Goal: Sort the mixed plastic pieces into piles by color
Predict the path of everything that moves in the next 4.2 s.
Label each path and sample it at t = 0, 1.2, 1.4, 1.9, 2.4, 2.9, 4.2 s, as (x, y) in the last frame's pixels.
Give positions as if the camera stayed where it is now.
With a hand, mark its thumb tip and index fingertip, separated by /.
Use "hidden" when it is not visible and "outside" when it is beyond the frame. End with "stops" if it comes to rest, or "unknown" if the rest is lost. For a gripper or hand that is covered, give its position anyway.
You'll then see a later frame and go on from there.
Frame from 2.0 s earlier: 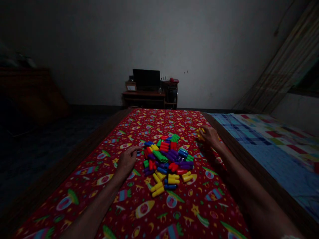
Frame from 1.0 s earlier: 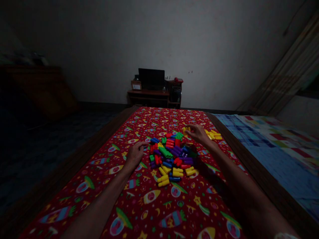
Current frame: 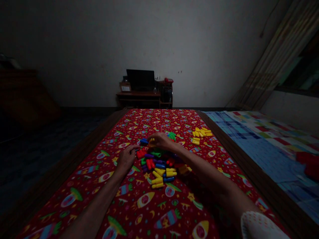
yellow plastic block: (152, 141) (206, 135) (209, 139) (209, 139) hidden hidden hidden
yellow plastic block: (171, 172) (171, 172) (171, 172) (170, 171) (206, 136) (206, 137) hidden
right hand: (153, 144)/(148, 142) (205, 138)/(202, 131) (190, 149)/(186, 147) (172, 177)/(168, 172) (202, 137)/(203, 138) (182, 171)/(182, 174) (153, 192)/(151, 189)

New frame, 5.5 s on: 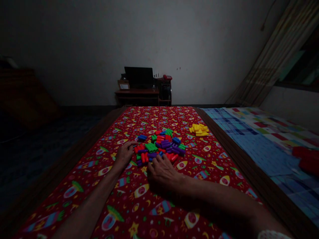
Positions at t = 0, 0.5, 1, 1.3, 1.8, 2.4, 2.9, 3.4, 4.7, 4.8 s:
yellow plastic block: hidden (170, 154) (202, 133) (202, 134) (199, 134) (201, 135) stops
left hand: (133, 146)/(138, 145) (133, 146)/(138, 144) (132, 146)/(138, 145) (133, 146)/(138, 145) (132, 146)/(138, 145) (133, 143)/(135, 139) (137, 138)/(139, 134) (160, 136)/(162, 141) (148, 153)/(151, 143) (146, 157)/(150, 145)
right hand: (153, 174)/(149, 167) (172, 160)/(166, 151) (203, 134)/(203, 130) (203, 136)/(203, 133) (199, 130)/(200, 131) (182, 136)/(179, 135) (159, 132)/(152, 137) (175, 151)/(171, 146) (162, 150)/(155, 145) (164, 146)/(160, 144)

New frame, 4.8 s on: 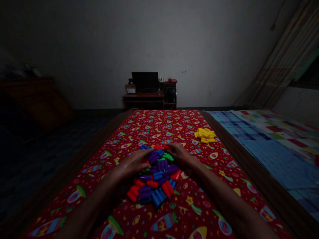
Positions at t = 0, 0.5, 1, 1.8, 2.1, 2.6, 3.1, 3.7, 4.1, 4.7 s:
red plastic block: (167, 148) (183, 133) (182, 131) (182, 131) (182, 131) (182, 131) (182, 131) hidden hidden hidden
red plastic block: hidden (144, 152) (162, 146) (187, 137) (187, 137) (187, 137) (187, 137) hidden hidden hidden
red plastic block: (158, 147) (158, 147) (158, 147) (158, 147) (161, 142) (182, 131) (182, 131) hidden hidden hidden
red plastic block: (176, 175) (176, 175) (176, 175) (176, 175) (176, 175) (176, 178) (185, 146) (186, 138) (186, 138) hidden
red plastic block: (153, 184) (153, 184) (153, 184) (153, 184) (153, 184) (153, 184) (153, 184) (150, 182) (149, 181) (183, 129)
left hand: (150, 163)/(154, 149) (144, 147)/(145, 137) (151, 150)/(155, 138) (134, 145)/(140, 145) (131, 146)/(137, 145) (131, 146)/(137, 145) (132, 147)/(138, 146) stops
right hand: (168, 151)/(164, 149) (186, 134)/(185, 132) (163, 148)/(160, 147) (158, 148)/(156, 147) (165, 141)/(161, 138) (176, 169)/(176, 169) (186, 147)/(182, 144) (152, 184)/(155, 183) (153, 183)/(151, 180) (185, 127)/(185, 133)

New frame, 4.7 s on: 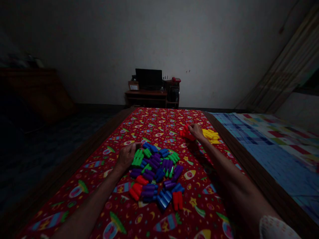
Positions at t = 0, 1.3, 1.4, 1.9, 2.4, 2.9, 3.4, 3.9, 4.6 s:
red plastic block: (177, 200) (179, 153) (183, 138) (181, 131) hidden hidden hidden hidden hidden
red plastic block: (136, 192) (136, 192) (136, 192) (136, 192) (133, 191) (162, 144) (186, 139) (186, 138) hidden
red plastic block: (142, 181) (142, 181) (142, 181) (142, 181) (136, 179) (148, 162) (148, 162) (162, 149) (179, 134)
right hand: (189, 128)/(189, 133) (177, 150)/(177, 156) (180, 136)/(179, 141) (178, 128)/(179, 134) (136, 197)/(134, 187) (164, 145)/(168, 152) (189, 137)/(190, 140) (140, 175)/(142, 171) (177, 133)/(173, 133)

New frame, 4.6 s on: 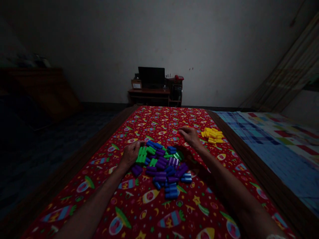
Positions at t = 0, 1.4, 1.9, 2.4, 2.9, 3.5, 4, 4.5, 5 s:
blue plastic block: hidden hidden hidden hidden hidden hidden (205, 155) (229, 159) (229, 159)
left hand: (140, 142)/(145, 144) (140, 142)/(145, 145) (140, 142)/(145, 144) (140, 142)/(145, 145) (136, 141)/(140, 137) (160, 158)/(162, 148) (173, 186)/(181, 177) (161, 157)/(166, 150) (158, 152)/(161, 150)
right hand: (180, 131)/(176, 131) (184, 132)/(188, 126) (186, 130)/(188, 124) (180, 136)/(188, 125) (172, 151)/(170, 143) (172, 166)/(169, 155) (203, 155)/(202, 153) (199, 160)/(194, 156) (176, 163)/(170, 157)

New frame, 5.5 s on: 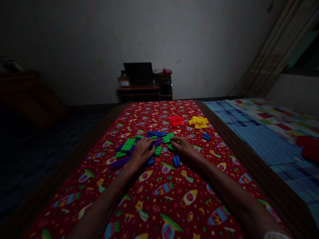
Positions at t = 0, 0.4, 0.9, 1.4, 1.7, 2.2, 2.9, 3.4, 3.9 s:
wide blue plastic block: (150, 160) (150, 160) (150, 160) (150, 160) (150, 160) hidden hidden (187, 134) (206, 137)
left hand: (154, 146)/(156, 142) (151, 141)/(153, 140) (147, 140)/(149, 140) (146, 143)/(148, 142) (145, 156)/(146, 148) (157, 156)/(157, 148) (150, 148)/(150, 146) (156, 139)/(158, 135) (150, 132)/(151, 131)
right hand: (171, 144)/(167, 142) (170, 144)/(167, 141) (168, 146)/(169, 149) (173, 144)/(173, 147) (171, 148)/(171, 151) (165, 150)/(164, 148) (196, 129)/(194, 130) (189, 132)/(186, 134) (212, 130)/(210, 133)

